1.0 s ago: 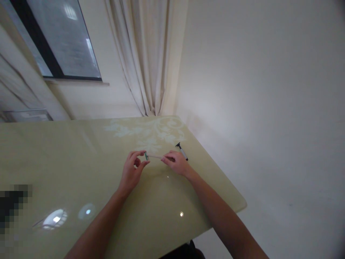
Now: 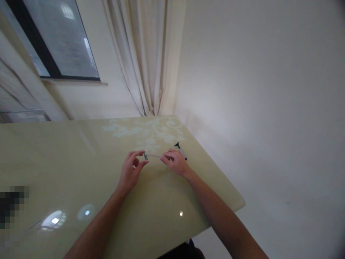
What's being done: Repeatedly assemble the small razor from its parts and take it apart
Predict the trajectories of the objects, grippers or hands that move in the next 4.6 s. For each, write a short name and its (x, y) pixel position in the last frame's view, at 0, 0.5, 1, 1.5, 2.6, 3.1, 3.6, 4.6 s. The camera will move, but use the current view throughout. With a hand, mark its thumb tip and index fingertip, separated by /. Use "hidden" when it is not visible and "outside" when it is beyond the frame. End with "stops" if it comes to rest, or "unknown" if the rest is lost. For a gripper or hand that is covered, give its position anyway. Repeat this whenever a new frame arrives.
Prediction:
white toothbrush with dark bristles: (159, 157) (160, 154) (160, 155) (160, 154) (160, 154) (159, 155) (158, 157) (188, 137)
black and green razor cartridge: (146, 156) (146, 156) (146, 157) (147, 156) (146, 156) (146, 157) (146, 157) (163, 155)
left hand: (147, 159)/(144, 153) (147, 159)/(145, 153) (147, 159)/(145, 153) (147, 159)/(145, 153) (147, 160)/(145, 153) (147, 160)/(145, 153) (147, 160)/(145, 153) (163, 159)/(161, 152)
right hand: (160, 158)/(162, 162) (161, 156)/(163, 161) (160, 157)/(163, 161) (160, 157)/(163, 161) (161, 156)/(163, 160) (160, 158)/(162, 161) (160, 158)/(160, 160) (187, 139)/(184, 141)

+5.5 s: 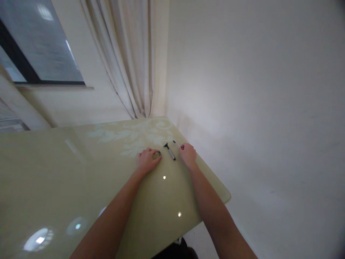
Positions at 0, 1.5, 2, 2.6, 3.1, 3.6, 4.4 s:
silver and black razor handle: (171, 153) (171, 153) (171, 153) (171, 153) (169, 150) (149, 156) (118, 166)
black and green razor cartridge: (160, 154) hidden (160, 154) (159, 154) (115, 164) (106, 167) (106, 166)
black and green razor cartridge: (165, 145) (165, 145) (165, 145) (165, 145) (166, 145) (147, 149) (116, 155)
left hand: (160, 156)/(159, 152) (154, 170)/(145, 181) (156, 179)/(151, 191) (161, 158)/(160, 152) (117, 165)/(117, 162) (108, 167)/(107, 163) (108, 168)/(106, 162)
right hand: (181, 148)/(180, 149) (159, 153)/(162, 158) (148, 178)/(152, 180) (161, 151)/(165, 158) (169, 150)/(168, 150) (154, 157)/(151, 156) (124, 162)/(126, 156)

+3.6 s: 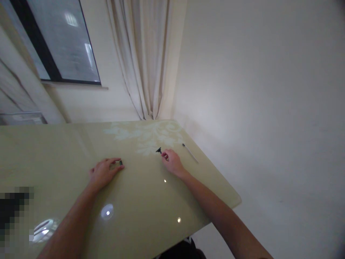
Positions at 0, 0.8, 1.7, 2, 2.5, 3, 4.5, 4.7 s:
white toothbrush with dark bristles: (190, 153) (190, 153) (146, 160) (143, 159) (147, 163) (149, 160) stops
silver and black razor handle: (163, 156) (133, 163) (134, 162) (134, 162) (134, 162) (134, 162) (132, 160) (141, 157)
black and green razor cartridge: (158, 150) (131, 152) (131, 153) (131, 153) (131, 153) (131, 153) (131, 150) (140, 144)
left hand: (122, 164)/(120, 160) (122, 164)/(120, 159) (138, 168)/(132, 175) (137, 168)/(132, 175) (137, 169)/(132, 175) (136, 170)/(131, 175) (134, 165)/(130, 173) (141, 165)/(138, 173)
right hand: (165, 157)/(162, 157) (137, 160)/(139, 154) (149, 160)/(147, 157) (144, 162)/(143, 158) (145, 161)/(148, 156) (159, 163)/(163, 163) (159, 159)/(162, 164) (159, 151)/(155, 161)

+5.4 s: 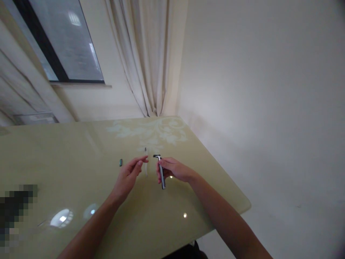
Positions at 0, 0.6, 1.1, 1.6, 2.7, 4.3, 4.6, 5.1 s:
silver and black razor handle: (162, 173) (163, 172) (161, 171) (162, 172) (172, 161) (174, 156) (168, 162) (166, 162)
black and green razor cartridge: (121, 163) (121, 163) (121, 163) (121, 163) (121, 163) (120, 162) (150, 159) (156, 165)
black and green razor cartridge: (157, 155) (152, 169) (152, 171) (151, 171) (154, 159) hidden (172, 151) (172, 151)
left hand: (143, 161)/(147, 158) (154, 175)/(155, 163) (154, 176)/(155, 164) (154, 176)/(155, 165) (158, 164)/(157, 156) (122, 162)/(121, 159) (151, 164)/(149, 154) (158, 170)/(157, 160)
right hand: (159, 160)/(158, 170) (156, 167)/(157, 181) (157, 169)/(161, 181) (157, 169)/(163, 180) (168, 152)/(166, 166) (170, 147)/(168, 157) (160, 158)/(158, 163) (157, 165)/(157, 168)

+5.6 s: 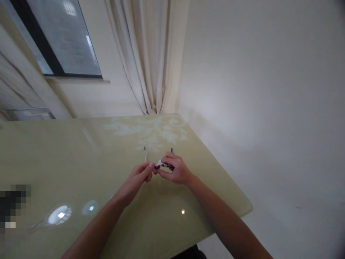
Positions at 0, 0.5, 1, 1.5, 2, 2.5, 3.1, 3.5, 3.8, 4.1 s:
black and green razor cartridge: (157, 167) (156, 169) (150, 162) stops
left hand: (154, 164)/(158, 171) (158, 170)/(160, 171) (152, 167)/(154, 158) stops
right hand: (156, 172)/(157, 168) (157, 173)/(157, 170) (160, 164)/(159, 165) stops

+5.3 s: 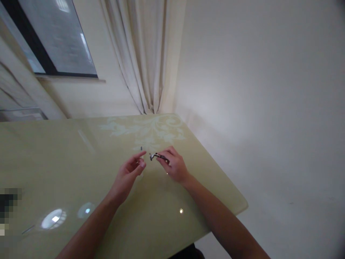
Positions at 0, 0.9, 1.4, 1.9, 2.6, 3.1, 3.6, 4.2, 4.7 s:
white toothbrush with dark bristles: (142, 156) (142, 156) (145, 152) (188, 141) (170, 148) (165, 152) (162, 151) (157, 157) (155, 155)
silver and black razor handle: (162, 157) (179, 148) (180, 152) stops
black and green razor cartridge: (150, 156) (175, 143) stops
black and green razor cartridge: (169, 151) (169, 151) (169, 151) (169, 151) (144, 162) (152, 164) (154, 164) (156, 171) (141, 156)
left hand: (145, 162)/(145, 155) (144, 169)/(139, 177) (144, 161)/(141, 169) (163, 148)/(164, 149) (147, 163)/(143, 156) (153, 168)/(150, 160) (152, 168)/(152, 163) (154, 172)/(158, 164) (144, 160)/(142, 151)
right hand: (159, 157)/(157, 154) (177, 148)/(178, 149) (163, 149)/(161, 155) (183, 135)/(182, 146) (157, 153)/(157, 164) (153, 161)/(153, 165) (155, 162)/(157, 165) (152, 169)/(154, 172) (160, 155)/(157, 161)

